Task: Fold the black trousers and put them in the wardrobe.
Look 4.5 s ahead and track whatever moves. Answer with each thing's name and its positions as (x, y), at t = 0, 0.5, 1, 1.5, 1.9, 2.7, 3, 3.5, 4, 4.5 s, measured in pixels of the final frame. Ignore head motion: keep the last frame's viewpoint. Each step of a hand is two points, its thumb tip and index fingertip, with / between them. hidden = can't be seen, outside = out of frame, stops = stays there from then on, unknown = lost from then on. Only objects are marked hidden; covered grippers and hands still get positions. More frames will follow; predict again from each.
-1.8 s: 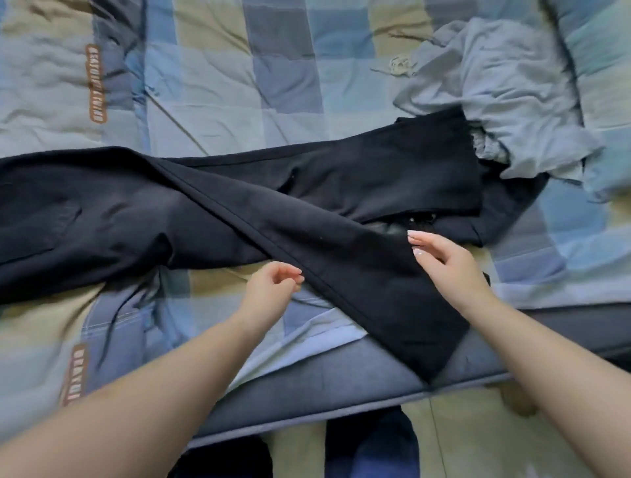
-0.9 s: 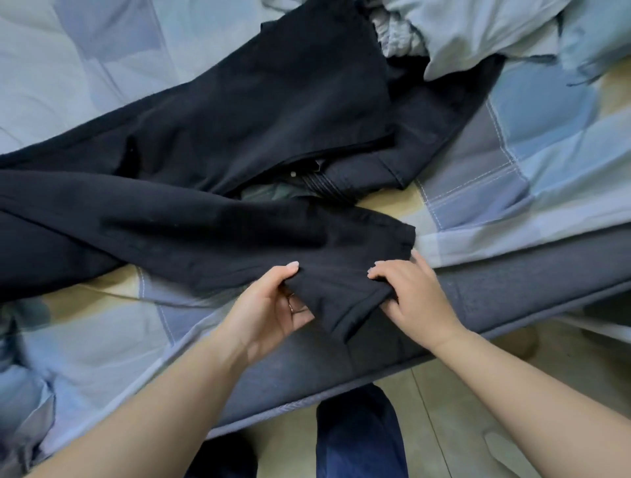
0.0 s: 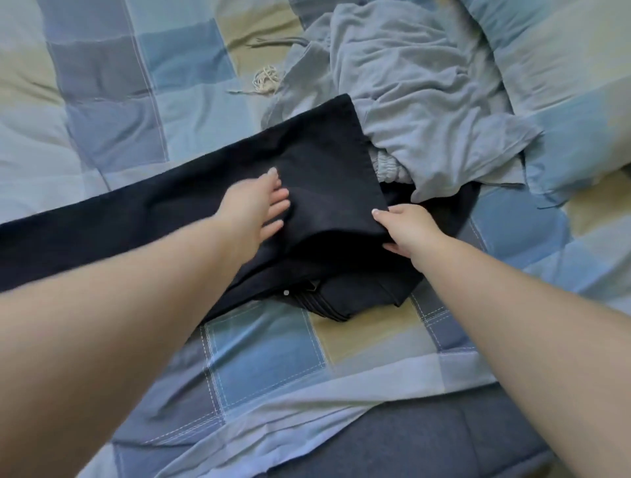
black trousers: (197, 202) (174, 256) (201, 276) (206, 289) (218, 294) (232, 332) (16, 357) outside outside outside
left hand: (275, 168)/(286, 182) (221, 278)/(229, 294) (238, 318)/(239, 320) (212, 356)/(212, 367) (217, 350)/(217, 376) (372, 195)/(346, 187) (53, 187)/(35, 149) outside outside outside
right hand: (369, 208)/(369, 218) (378, 213)/(377, 224) (442, 239)/(436, 249) (442, 267)/(438, 270) (446, 285)/(448, 280) (299, 335)/(295, 281) outside outside outside outside

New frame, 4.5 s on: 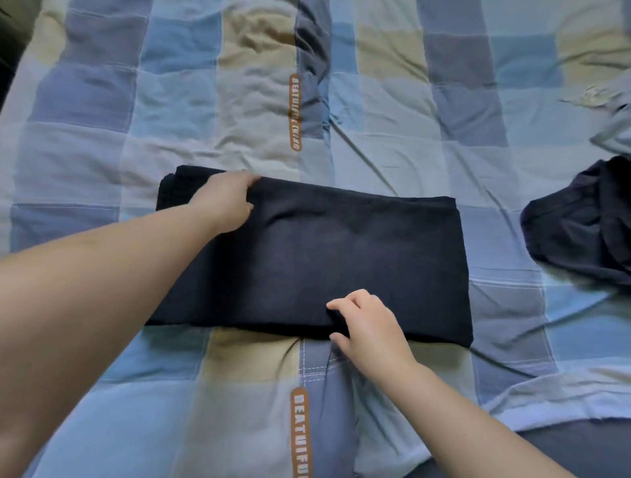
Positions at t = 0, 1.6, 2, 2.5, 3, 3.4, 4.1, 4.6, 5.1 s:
black trousers: (320, 256) (313, 250) (326, 250) (249, 202) (220, 229) (220, 229) (269, 264) (238, 249) (250, 277)
left hand: (249, 202)/(255, 175) (426, 234)/(413, 205) (392, 354)/(357, 290) unknown
right hand: (330, 327)/(327, 298) (463, 315)/(456, 318) (483, 287)/(465, 279) (151, 243)/(179, 271) (184, 288)/(178, 285) (302, 329)/(306, 305) (306, 332)/(312, 333) (294, 262)/(295, 270) (308, 281)/(315, 269)

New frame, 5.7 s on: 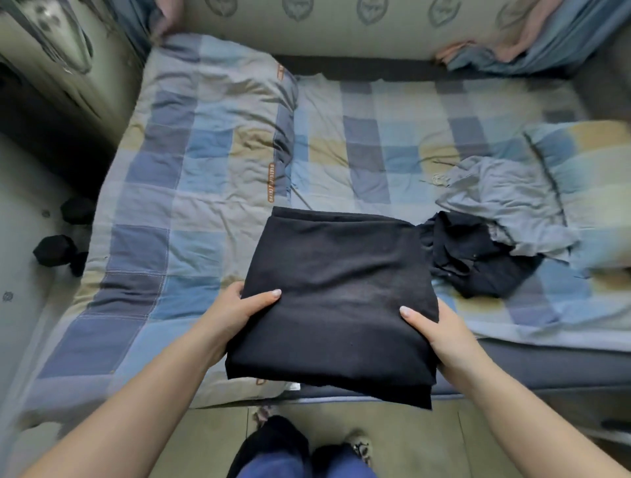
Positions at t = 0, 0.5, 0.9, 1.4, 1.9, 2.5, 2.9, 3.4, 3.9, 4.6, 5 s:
black trousers: (337, 301) (621, 464) hidden hidden hidden hidden hidden hidden hidden hidden hidden
left hand: (280, 292)/(276, 289) (486, 383)/(427, 327) outside/(587, 419) unknown
right hand: (399, 307)/(399, 291) outside unknown

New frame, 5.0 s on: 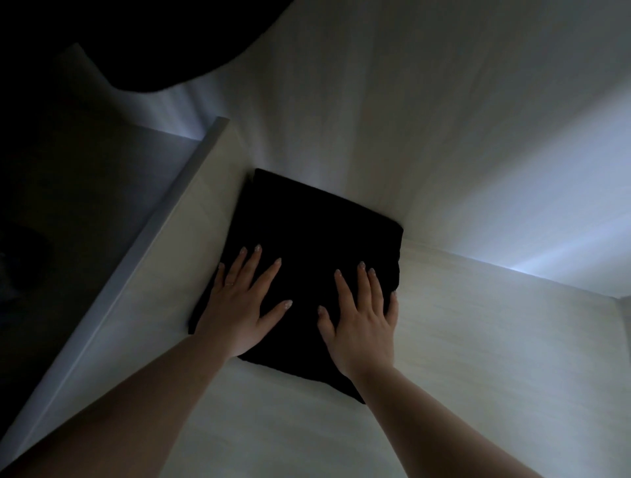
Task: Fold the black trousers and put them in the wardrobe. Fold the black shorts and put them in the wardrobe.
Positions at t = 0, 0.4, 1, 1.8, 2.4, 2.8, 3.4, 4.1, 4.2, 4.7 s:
right hand: (322, 305)/(340, 269) (362, 305)/(359, 287) unknown

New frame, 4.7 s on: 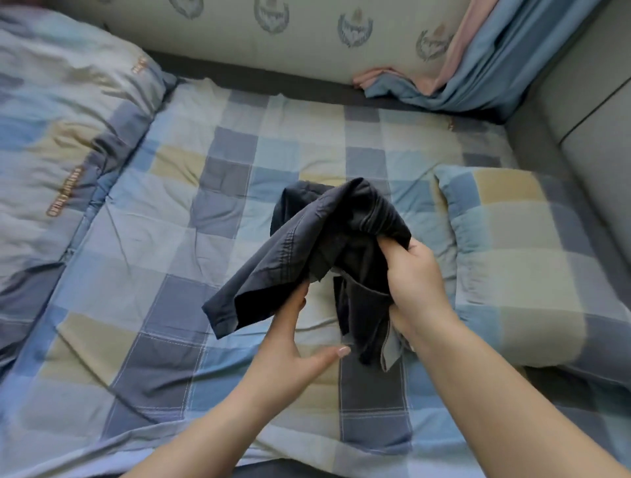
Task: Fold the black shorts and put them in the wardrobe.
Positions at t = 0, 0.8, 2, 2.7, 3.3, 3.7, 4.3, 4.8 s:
black cargo shorts: (330, 246) (216, 367) hidden hidden (107, 354) (106, 447) (52, 64) (144, 255)

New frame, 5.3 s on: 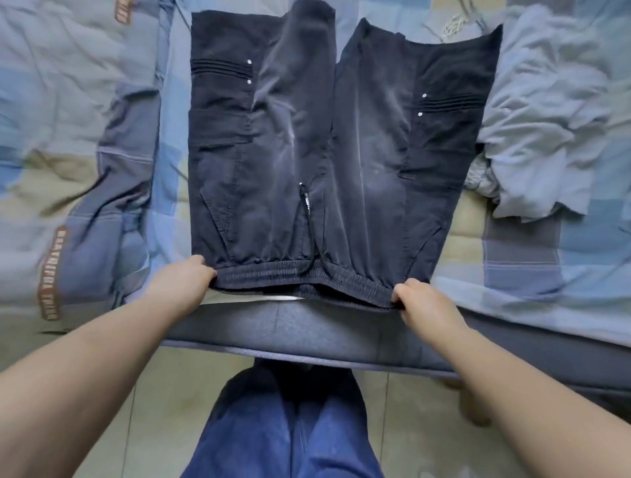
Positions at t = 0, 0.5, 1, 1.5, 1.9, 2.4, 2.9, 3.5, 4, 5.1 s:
black cargo shorts: (325, 168) (331, 160) (329, 166) (320, 159) (283, 159) (256, 161) (264, 147) (260, 153) (265, 245) (266, 183)
left hand: (197, 280)/(208, 279) (374, 257)/(378, 246) (407, 279)/(423, 265) (375, 251)/(396, 249) (272, 215)/(291, 203) (191, 235)/(209, 219) (212, 242)/(203, 240) (207, 236)/(215, 257) (214, 351)/(214, 353) (201, 121)/(188, 110)
right hand: (406, 302)/(394, 295) (424, 206)/(428, 193) (446, 159)/(452, 136) (433, 118)/(448, 82) (327, 54)/(338, 19) (188, 78)/(188, 31) (302, 177)/(321, 169) (289, 255)/(290, 252) (314, 356)/(325, 348) (295, 115)/(312, 100)

